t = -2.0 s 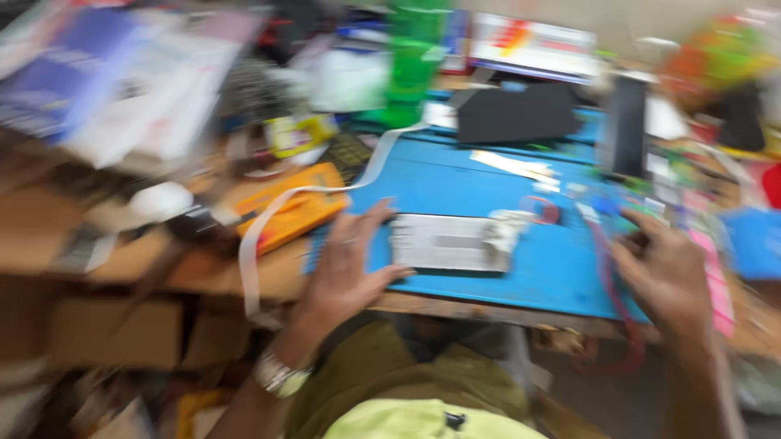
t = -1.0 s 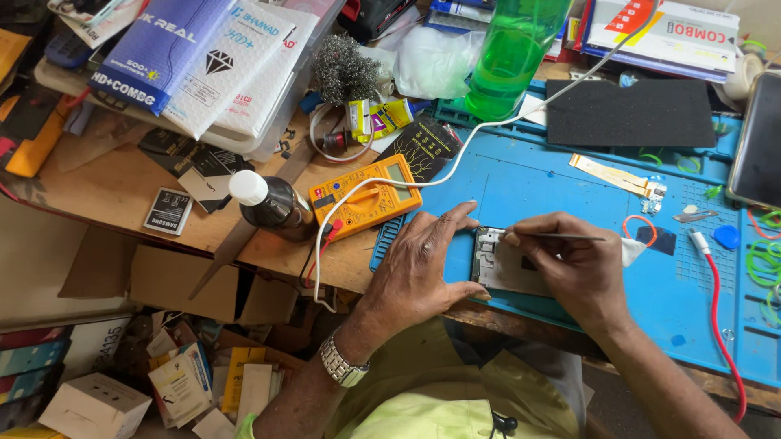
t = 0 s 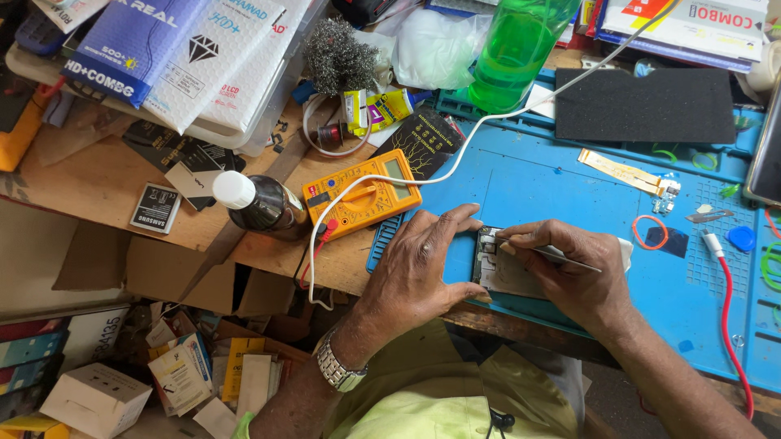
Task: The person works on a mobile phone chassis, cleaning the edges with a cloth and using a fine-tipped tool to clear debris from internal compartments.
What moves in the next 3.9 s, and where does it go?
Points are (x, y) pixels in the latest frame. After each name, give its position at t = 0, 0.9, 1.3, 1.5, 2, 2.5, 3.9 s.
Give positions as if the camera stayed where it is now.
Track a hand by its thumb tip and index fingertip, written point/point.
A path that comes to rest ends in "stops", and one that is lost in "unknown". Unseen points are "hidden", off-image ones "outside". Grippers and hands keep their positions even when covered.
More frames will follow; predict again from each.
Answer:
thin metal fine-tipped tool: (549, 254) (549, 254) (547, 254) (548, 252) (551, 247) (548, 254) (537, 266)
right hand: (516, 250)/(517, 244) (516, 246)/(516, 240) (516, 249)/(516, 241) (514, 249)/(516, 244) (515, 244)/(517, 239) (516, 249)/(517, 243) (532, 273)/(521, 251)

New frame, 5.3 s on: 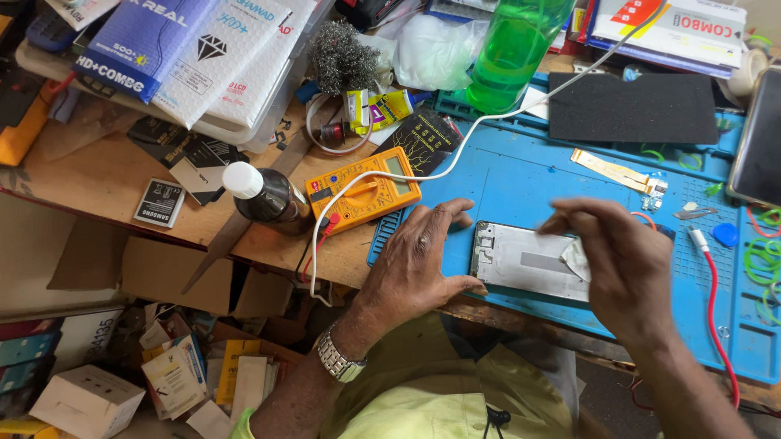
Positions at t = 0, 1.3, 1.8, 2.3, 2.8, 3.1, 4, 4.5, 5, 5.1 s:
silver phone chassis: (535, 262) (535, 267) (538, 268) (536, 273) (547, 277) (546, 283) (542, 292) (539, 290) stops
small white cloth: (577, 259) (577, 259) (577, 259) (577, 259) (627, 279) (695, 279) (648, 253) stops
thin metal fine-tipped tool: (564, 223) (492, 214) (542, 181) (610, 136) (615, 297) (692, 304) (646, 296) (636, 299) (624, 293) (584, 302)
left hand: (479, 293)/(467, 205) (477, 282)/(465, 251) (476, 284)/(465, 250) (475, 293)/(477, 220) (489, 306)/(492, 231) (490, 314)/(490, 244) (511, 341)/(517, 272) unknown
right hand: (562, 225)/(541, 214) (492, 222)/(493, 210) (507, 197)/(513, 198) (621, 180)/(606, 141) (619, 277)/(631, 261) (706, 278)/(719, 266) (602, 277)/(610, 264) (600, 277)/(604, 268) (585, 272)/(592, 260) (582, 272)/(590, 262)

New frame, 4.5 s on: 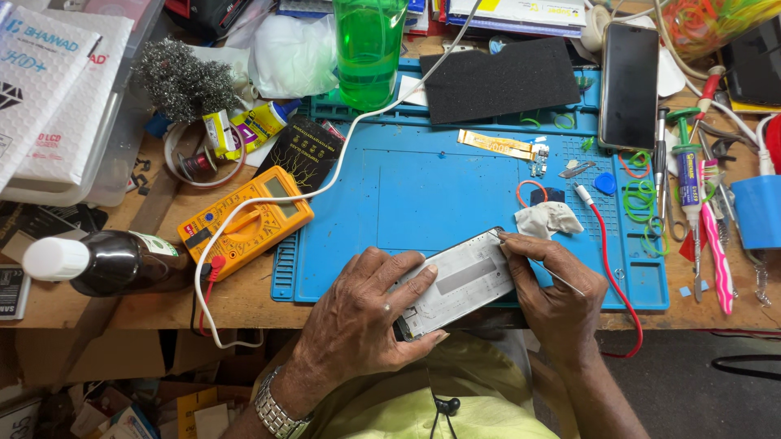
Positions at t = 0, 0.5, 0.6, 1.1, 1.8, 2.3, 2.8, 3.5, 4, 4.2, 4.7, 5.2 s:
thin metal fine-tipped tool: (544, 266) (531, 264) (500, 281) (507, 267) (509, 262) (511, 259) (506, 237) (502, 225) (520, 220) (538, 213) (534, 220) (548, 235)
right hand: (510, 252)/(512, 243) (495, 251)/(497, 239) (492, 251)/(496, 241) (491, 247)/(494, 239) (483, 250)/(485, 245) (475, 247)/(479, 243) (480, 238)/(479, 231) (479, 231)/(477, 224) (490, 227)/(489, 220) (497, 221)/(495, 217) (505, 221)/(509, 216) (516, 230)/(516, 225)

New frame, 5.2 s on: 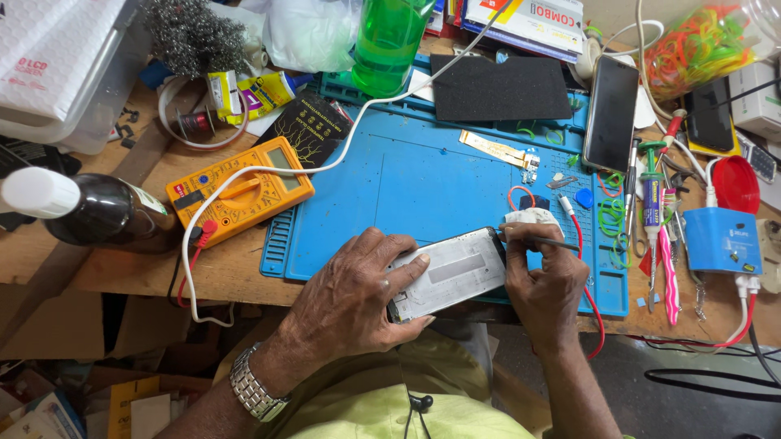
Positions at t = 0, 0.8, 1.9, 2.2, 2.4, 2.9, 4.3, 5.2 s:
thin metal fine-tipped tool: (541, 239) (540, 240) (512, 253) (452, 279) (460, 278) (502, 243) (436, 305) (461, 271)
left hand: (420, 325)/(417, 262) (414, 324)/(417, 261) (416, 334)/(413, 270) (413, 329)/(392, 247) (412, 333)/(390, 246) (413, 330)/(391, 248) (407, 323)/(383, 240) (409, 326)/(392, 252)
right hand: (511, 232)/(512, 227) (515, 234)/(512, 231) (487, 239)/(491, 235) (449, 255)/(450, 248) (447, 257)/(449, 253) (451, 251)/(452, 244) (420, 277)/(422, 272) (459, 242)/(460, 241)

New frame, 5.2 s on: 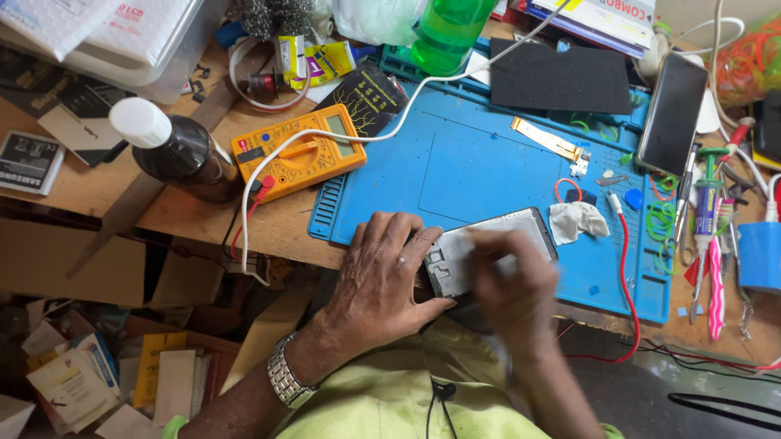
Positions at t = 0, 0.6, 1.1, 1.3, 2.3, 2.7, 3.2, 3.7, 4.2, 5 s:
small white cloth: (577, 222) (577, 222) (577, 222) (577, 222) (577, 222) (577, 222) (577, 222) (577, 222) (502, 246) (598, 205)
thin metal fine-tipped tool: (503, 261) (574, 208) (577, 204) (575, 212) (556, 266) (478, 297) (534, 267) hidden hidden hidden
left hand: (444, 308)/(438, 232) (446, 310)/(439, 233) (446, 311)/(439, 234) (446, 309)/(437, 234) (446, 312)/(434, 234) (443, 310)/(438, 233) (444, 308)/(429, 206) (447, 306)/(434, 207) (446, 315)/(428, 205) (443, 307)/(435, 216)
right hand: (504, 232)/(506, 231) (539, 215)/(534, 215) (535, 214)/(528, 214) (525, 218)/(528, 217) (526, 243)/(530, 239) (488, 258)/(491, 249) (475, 252)/(478, 243) (633, 241)/(649, 220) (492, 250)/(490, 233) (586, 213)/(582, 202)

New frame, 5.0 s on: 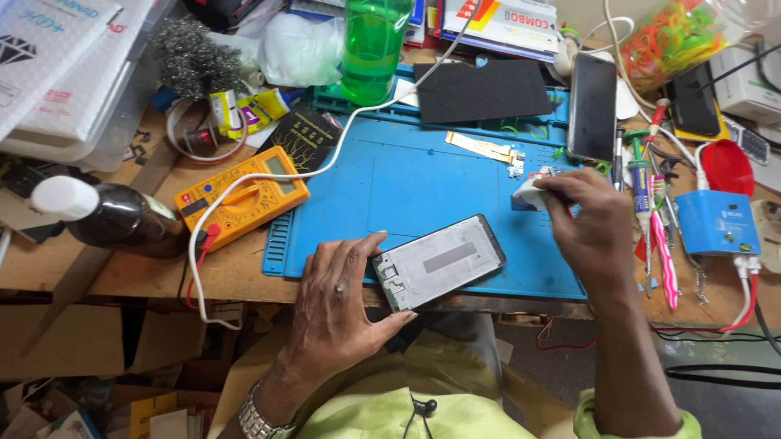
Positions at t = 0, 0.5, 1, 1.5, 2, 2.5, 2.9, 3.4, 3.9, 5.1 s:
silver phone chassis: (438, 262) (442, 255) (440, 256) (440, 255) (457, 255) (469, 252) (470, 252) (467, 256) (467, 256) (440, 236)
small white cloth: (532, 191) (480, 212) (405, 239) (601, 219) (620, 210) (615, 199) (610, 203) (604, 209) stops
thin metal fine-tipped tool: hidden hidden hidden hidden hidden hidden hidden (627, 229) (555, 273) (528, 232)
left hand: (409, 315)/(381, 232) (409, 317)/(391, 243) (410, 314)/(389, 239) (394, 299)/(382, 231) (406, 296)/(397, 247) (417, 285)/(409, 250) (431, 291)/(420, 250) (470, 319)/(467, 276) (549, 331)/(536, 298) (448, 296)/(466, 231)
right hand: (529, 199)/(524, 190) (490, 213)/(491, 212) (436, 240)/(423, 232) (648, 212)/(638, 193) (658, 219)/(651, 202) (599, 227)/(597, 213) (591, 221)/(592, 186) (610, 241)/(600, 214) (561, 297)/(557, 256) (488, 223)/(497, 221)

